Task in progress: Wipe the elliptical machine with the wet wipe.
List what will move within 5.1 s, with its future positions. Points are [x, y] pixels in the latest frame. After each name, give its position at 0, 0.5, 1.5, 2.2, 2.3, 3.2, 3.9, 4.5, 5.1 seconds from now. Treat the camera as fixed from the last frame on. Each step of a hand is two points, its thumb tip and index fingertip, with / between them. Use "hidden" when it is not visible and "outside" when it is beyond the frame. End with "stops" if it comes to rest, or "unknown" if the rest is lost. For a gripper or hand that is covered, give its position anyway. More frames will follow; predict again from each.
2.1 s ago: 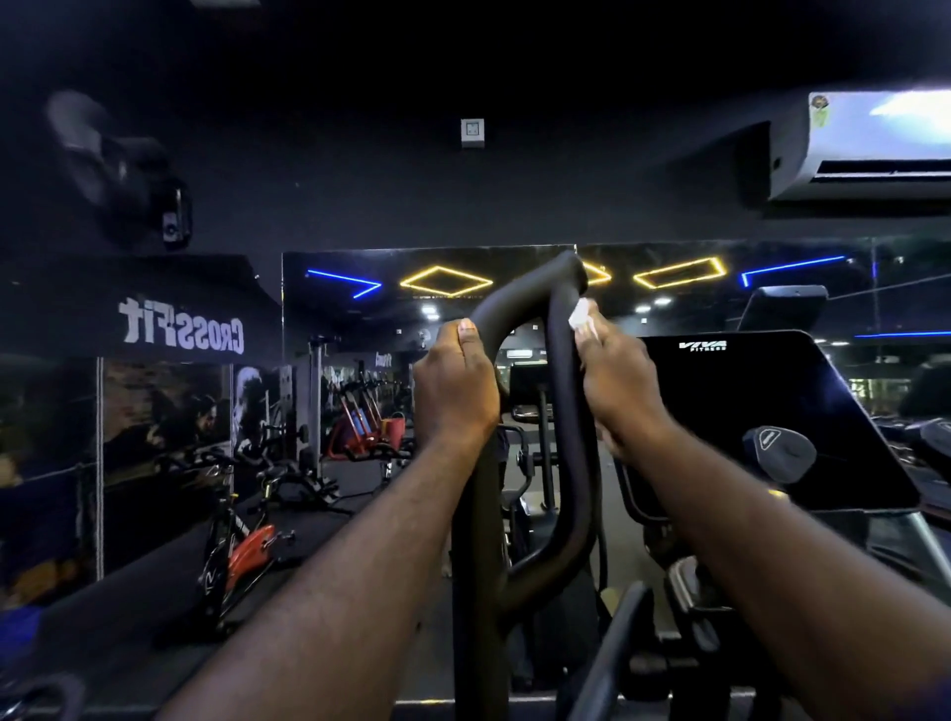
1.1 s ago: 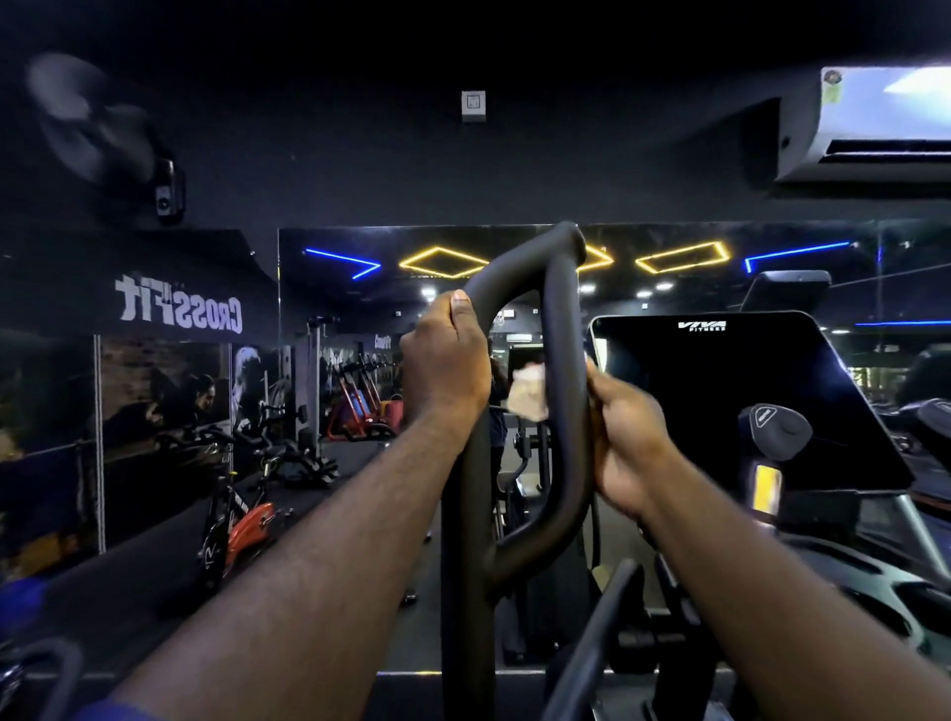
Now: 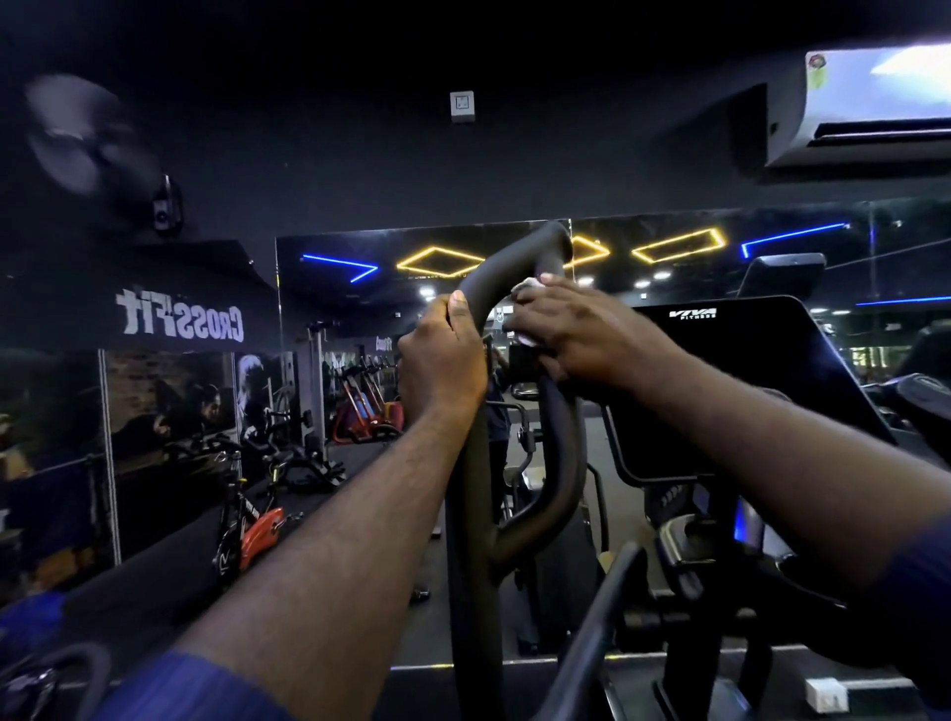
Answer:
white wet wipe: [526, 308] [567, 522] [487, 615] [497, 648] [496, 606] [493, 713] outside [578, 660] [562, 693]
left hand: [452, 290]/[456, 304] [496, 351]/[450, 339] [489, 356]/[448, 346] [485, 376]/[438, 350] [484, 374]/[437, 349] [489, 410]/[456, 386] [493, 437]/[465, 421] [512, 525]/[516, 560] [510, 528]/[513, 577]
right hand: [528, 353]/[519, 338] [564, 524]/[560, 487] [507, 565]/[492, 600] [464, 658]/[493, 624] [463, 622]/[516, 565] [518, 704]/[481, 708] outside/[496, 718] [575, 653]/[569, 647] [556, 711]/[544, 692]

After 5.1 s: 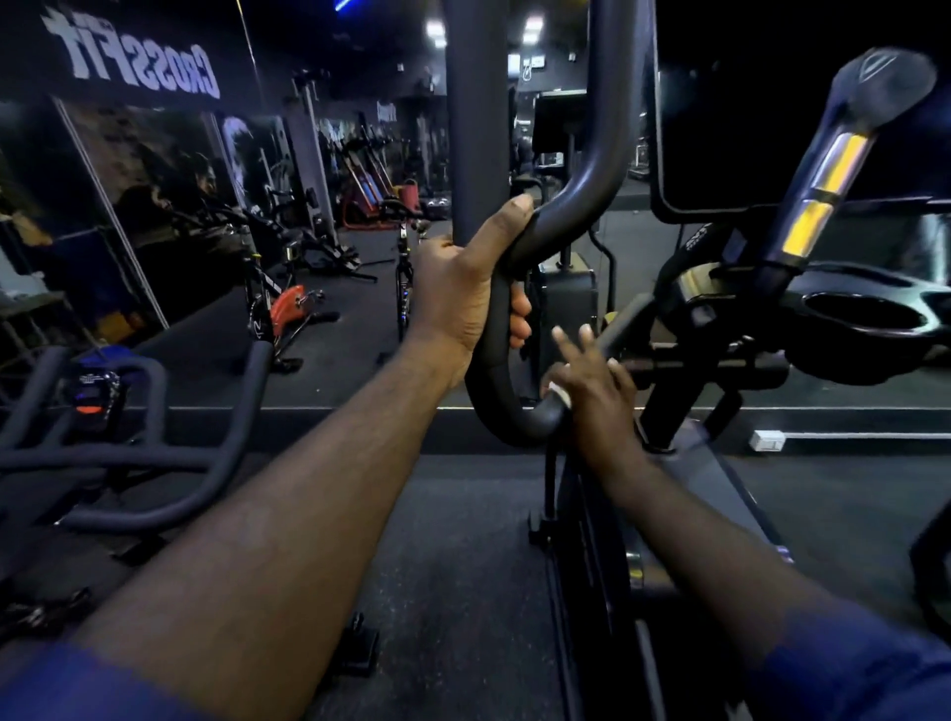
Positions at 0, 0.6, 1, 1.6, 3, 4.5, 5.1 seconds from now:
white wet wipe: [560, 394] [581, 434] [802, 394] outside [884, 58] [891, 49] [786, 188]
left hand: [529, 211]/[527, 267] [515, 257]/[501, 160] [615, 274]/[671, 233] [813, 149]/[806, 156] [804, 162]/[820, 203] [814, 314]/[778, 329] [806, 326]/[794, 319]
right hand: [553, 406]/[544, 393] [580, 448]/[566, 405] [793, 414]/[827, 412] outside [859, 90]/[852, 72] outside/[833, 68] [796, 244]/[776, 200]

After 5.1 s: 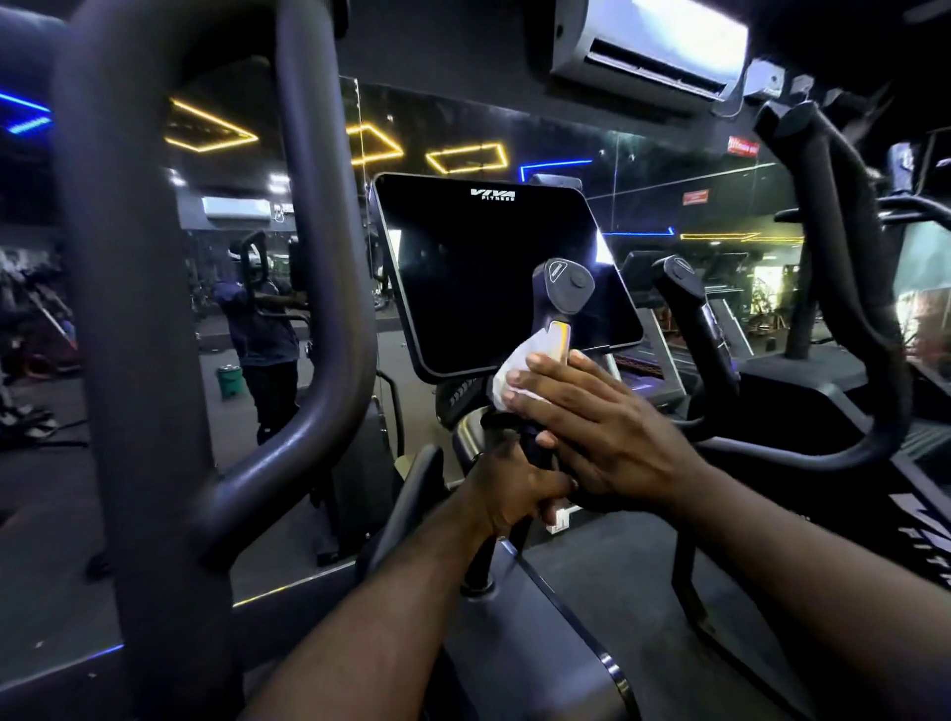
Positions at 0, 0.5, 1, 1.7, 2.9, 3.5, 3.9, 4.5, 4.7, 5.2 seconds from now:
white wet wipe: [526, 366] [525, 325] [566, 326] [529, 397] [522, 382] [525, 467] [503, 486] [483, 492] [522, 514] [587, 432]
left hand: [575, 482]/[564, 475] [573, 488]/[551, 488] [570, 485]/[550, 478] [554, 495]/[558, 486] [548, 531]/[551, 492] [556, 287]/[538, 334] [607, 360]/[549, 339] [594, 355]/[553, 353] [581, 358]/[550, 364] [590, 359]/[562, 369]
right hand: [548, 415]/[521, 376] [539, 354]/[527, 336] [554, 343]/[582, 321] [534, 388]/[524, 394] [562, 350]/[524, 372] [520, 446]/[519, 451] [478, 461]/[489, 473] [471, 501]/[471, 481] [501, 513]/[496, 483] [621, 435]/[613, 432]

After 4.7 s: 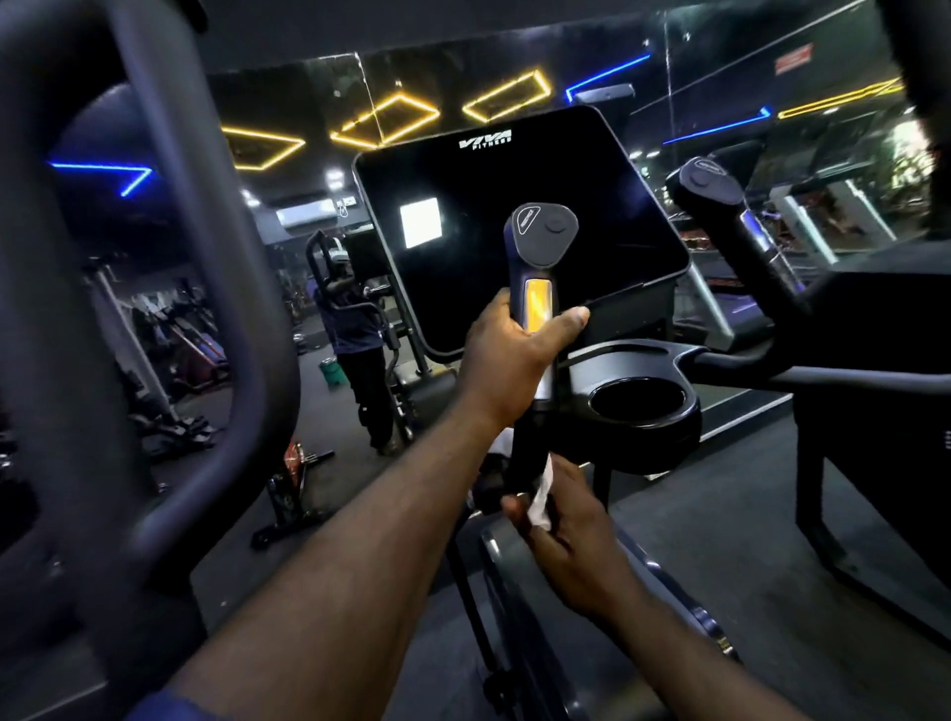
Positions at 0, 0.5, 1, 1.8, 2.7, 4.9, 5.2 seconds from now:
white wet wipe: [538, 491] [620, 388] [611, 383] [598, 375] hidden hidden [455, 338]
left hand: [577, 313]/[542, 326] [582, 314]/[559, 328] [576, 315]/[559, 327] [575, 310]/[557, 326] [571, 306]/[537, 345] unknown
right hand: [514, 493]/[508, 461] [659, 387]/[651, 384] [612, 395]/[624, 386] [597, 380]/[603, 373] [555, 380]/[552, 373] unknown

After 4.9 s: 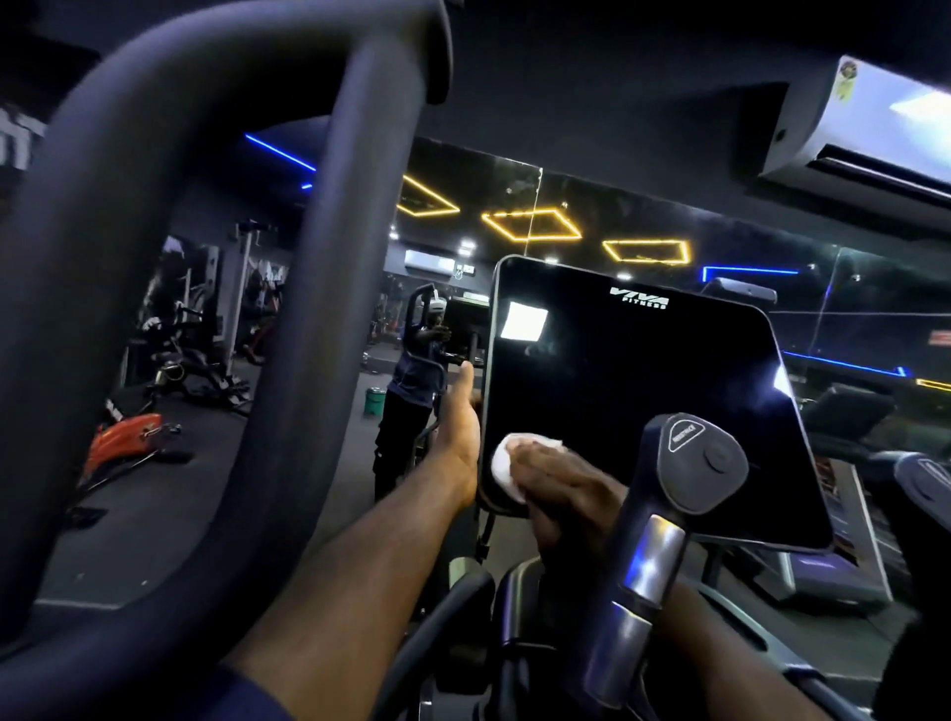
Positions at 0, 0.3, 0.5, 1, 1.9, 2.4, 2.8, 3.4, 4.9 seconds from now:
white wet wipe: hidden [511, 482] [559, 411] [529, 372] [540, 288] [640, 295] [627, 352] [677, 298] [779, 358]

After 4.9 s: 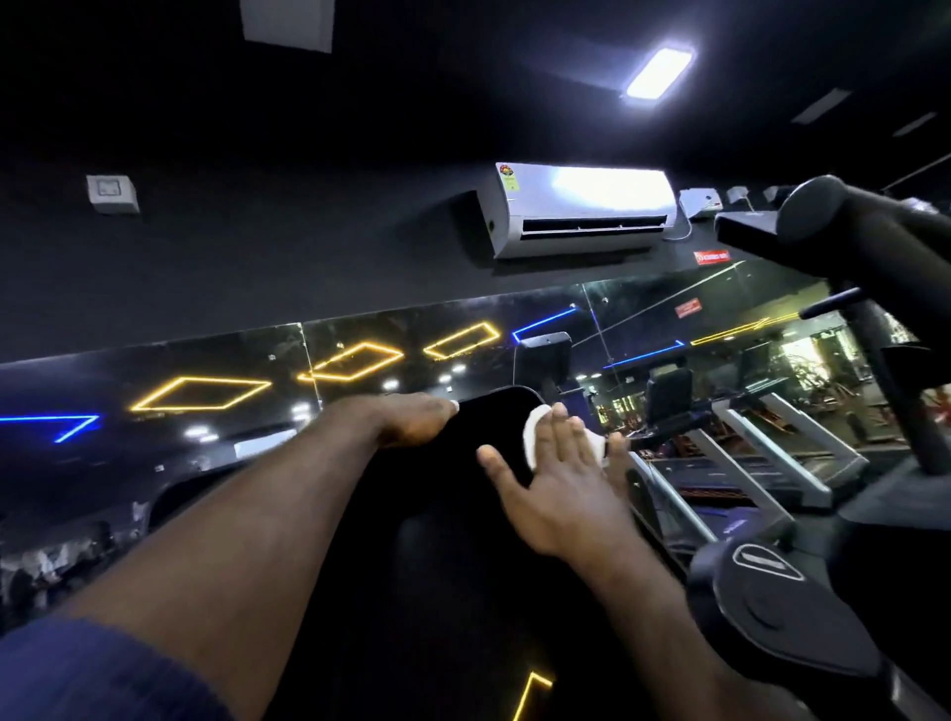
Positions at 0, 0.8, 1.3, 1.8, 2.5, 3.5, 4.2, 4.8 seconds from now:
white wet wipe: [556, 437] [595, 582] [694, 638] [636, 699] [483, 605] [211, 560] [302, 530] [335, 463]
left hand: [451, 405]/[442, 418] [489, 492]/[454, 428] [451, 577]/[414, 502] outside/[315, 597] [230, 687]/[212, 595] [39, 712]/[152, 637] [72, 710]/[157, 638] [70, 695]/[157, 631]
right hand: [494, 450]/[550, 405] [538, 620]/[585, 522] [623, 660]/[662, 591] outside/[601, 612] outside/[457, 599] [111, 627]/[191, 522] [228, 587]/[293, 491] [267, 491]/[336, 430]

